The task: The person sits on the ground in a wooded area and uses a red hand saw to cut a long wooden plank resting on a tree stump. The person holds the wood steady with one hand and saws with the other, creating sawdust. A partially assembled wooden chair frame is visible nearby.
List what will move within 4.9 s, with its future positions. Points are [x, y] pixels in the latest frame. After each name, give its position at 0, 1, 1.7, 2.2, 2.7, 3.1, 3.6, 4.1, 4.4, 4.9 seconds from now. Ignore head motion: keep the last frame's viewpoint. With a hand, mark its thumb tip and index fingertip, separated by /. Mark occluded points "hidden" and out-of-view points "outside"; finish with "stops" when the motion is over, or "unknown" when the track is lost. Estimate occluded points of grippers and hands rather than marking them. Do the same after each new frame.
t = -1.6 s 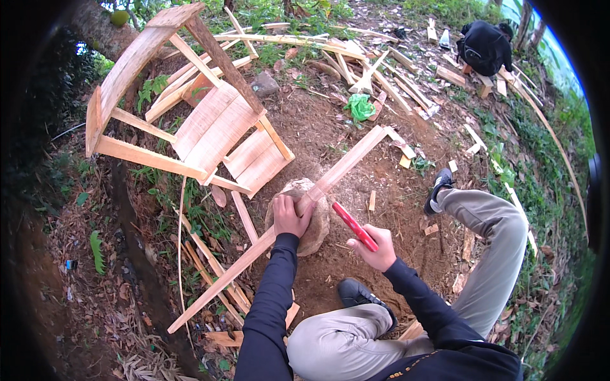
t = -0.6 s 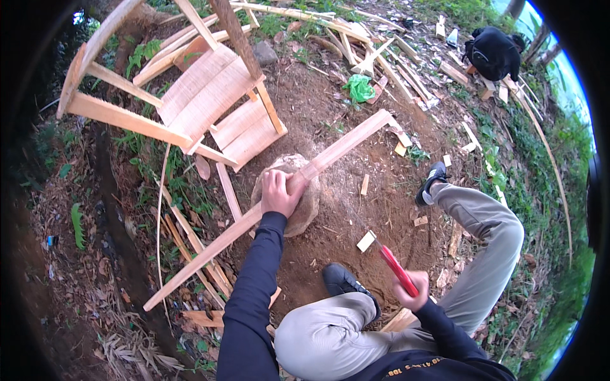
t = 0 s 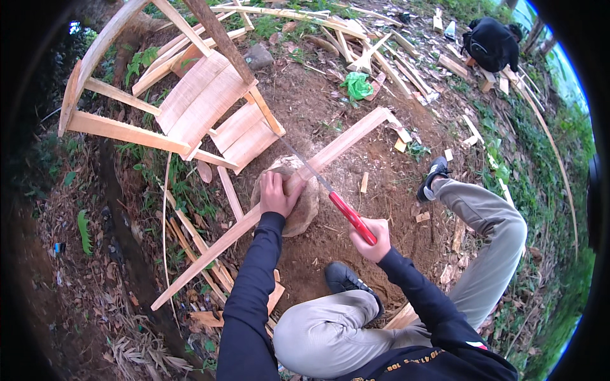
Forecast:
red-handled hand saw: [335, 198] [377, 244] [359, 224] [371, 237] [374, 242] [340, 207] [329, 194] [348, 225] [361, 244] [332, 208]
left hand: [303, 184]/[285, 181] [302, 184]/[284, 181] [294, 178]/[283, 181] [295, 178]/[282, 182] [291, 175]/[281, 182] [289, 174]/[282, 182] [290, 174]/[282, 180] [289, 174]/[281, 181] [289, 175]/[282, 182] [286, 180]/[278, 187]
right hand: [354, 236]/[355, 234] [387, 275]/[387, 276] [371, 258]/[372, 258] [381, 268]/[380, 268] [380, 270]/[381, 271] [354, 244]/[355, 245] [345, 235]/[347, 235] [358, 259]/[358, 259] [369, 276]/[369, 277] [346, 245]/[348, 245]

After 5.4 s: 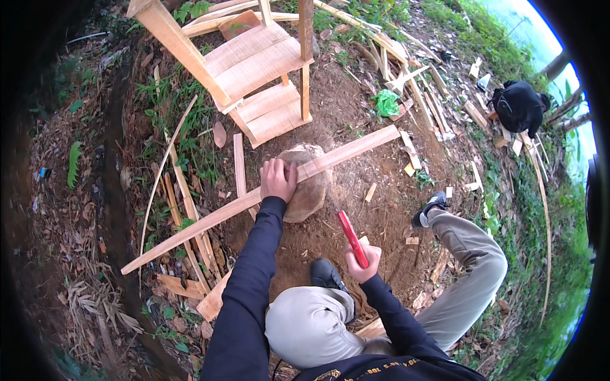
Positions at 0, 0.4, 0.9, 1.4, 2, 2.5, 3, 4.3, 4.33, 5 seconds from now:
red-handled hand saw: [343, 216] [349, 218] [349, 218] [339, 201] [349, 223] [331, 189] [325, 174] [343, 218] [350, 231] [355, 249]
right hand: [347, 248]/[348, 247] [352, 249]/[353, 250] [354, 251]/[354, 254] [347, 238]/[347, 240] [354, 257]/[354, 259] [341, 229]/[345, 233] [333, 214]/[339, 217] [351, 254]/[355, 258] [356, 265]/[360, 269] [357, 278]/[360, 280]

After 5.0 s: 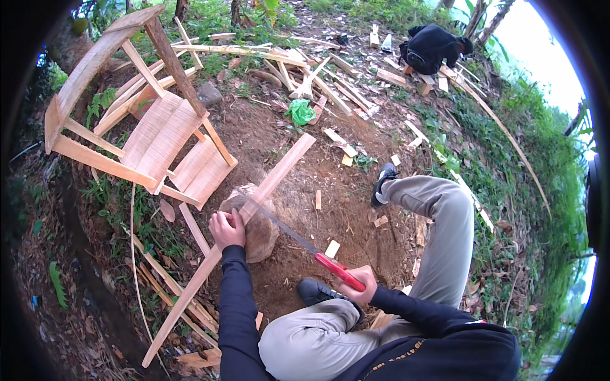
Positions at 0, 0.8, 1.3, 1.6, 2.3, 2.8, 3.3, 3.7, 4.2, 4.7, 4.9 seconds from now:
red-handled hand saw: [321, 258] [277, 224] [317, 251] [276, 222] [292, 230] [265, 209] [276, 221] [326, 260] [301, 243] [267, 213] [326, 258]
right hand: [336, 282]/[340, 282] [300, 254]/[306, 255] [335, 275]/[337, 277] [298, 250]/[304, 252] [315, 261]/[322, 264] [291, 240]/[297, 242] [299, 251]/[306, 252] [341, 284]/[343, 285] [322, 272]/[328, 273] [290, 244]/[299, 246] [341, 282]/[345, 284]

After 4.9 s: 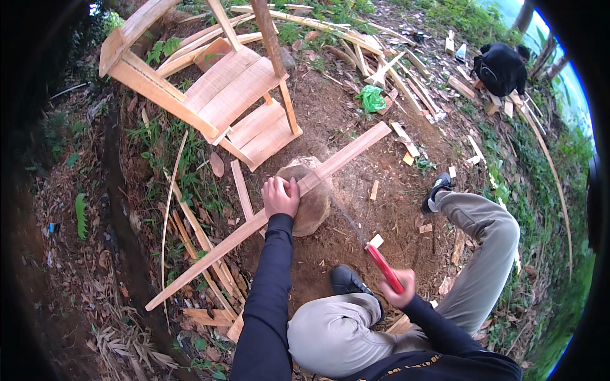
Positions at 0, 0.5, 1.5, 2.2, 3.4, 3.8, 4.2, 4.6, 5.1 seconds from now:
red-handled hand saw: [372, 251] [351, 221] [380, 267] [344, 211] [343, 212] [370, 246] [337, 203] [339, 200] [370, 248]
right hand: [379, 279]/[383, 282] [368, 258]/[371, 261] [390, 298]/[392, 298] [358, 246]/[362, 249] [355, 249]/[359, 252] [379, 277]/[380, 279] [349, 238]/[354, 241] [353, 238]/[356, 242] [379, 281]/[382, 283]

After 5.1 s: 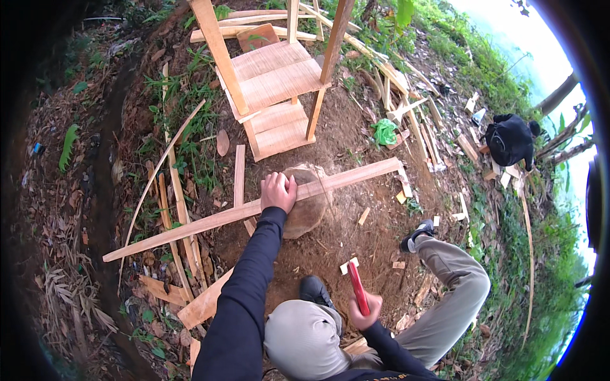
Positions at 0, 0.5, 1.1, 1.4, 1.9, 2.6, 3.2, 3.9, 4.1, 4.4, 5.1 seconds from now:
red-handled hand saw: [352, 267] [355, 275] [355, 277] [327, 203] [344, 232] [334, 213] [330, 202] [330, 207] [352, 270] [335, 206] [327, 191]
right hand: [352, 299]/[354, 302] [355, 303]/[356, 308] [353, 305]/[353, 307] [329, 239]/[334, 243] [345, 267]/[348, 273] [336, 251]/[339, 256] [334, 237]/[336, 241] [333, 242]/[335, 246] [353, 300]/[353, 303] [338, 241]/[340, 246] [330, 230]/[332, 232]

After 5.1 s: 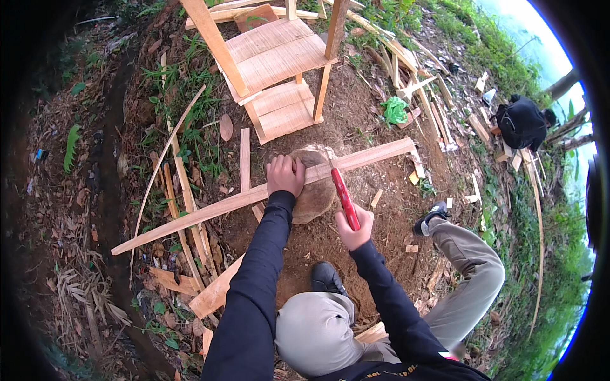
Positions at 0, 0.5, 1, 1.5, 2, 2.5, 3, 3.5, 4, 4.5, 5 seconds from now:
red-handled hand saw: [335, 174] [347, 201] [364, 253] [361, 250] [350, 228] [335, 189] [337, 200] [346, 227] [340, 212] [342, 215] [339, 191]
long narrow wooden plank: [260, 192] [258, 194] [259, 193] [255, 192] [253, 198] [254, 197] [250, 202] [254, 195] [258, 196] stops
left hand: [299, 161]/[292, 171] [296, 161]/[290, 171] [297, 161]/[292, 171] [294, 158]/[287, 168] [291, 161]/[286, 172] [294, 161]/[287, 172] [281, 157]/[274, 168] [292, 154]/[286, 167] [294, 158]/[289, 169] [299, 157]/[291, 170] [294, 153]/[288, 166]
right hand: [339, 215]/[342, 218] [350, 238]/[352, 243] [362, 284]/[364, 288] [364, 283]/[365, 286] [353, 267]/[355, 268] [339, 229]/[345, 233] [343, 239]/[346, 241] [349, 266]/[351, 267] [340, 247]/[345, 253] [339, 251]/[343, 258] [343, 231]/[348, 237]

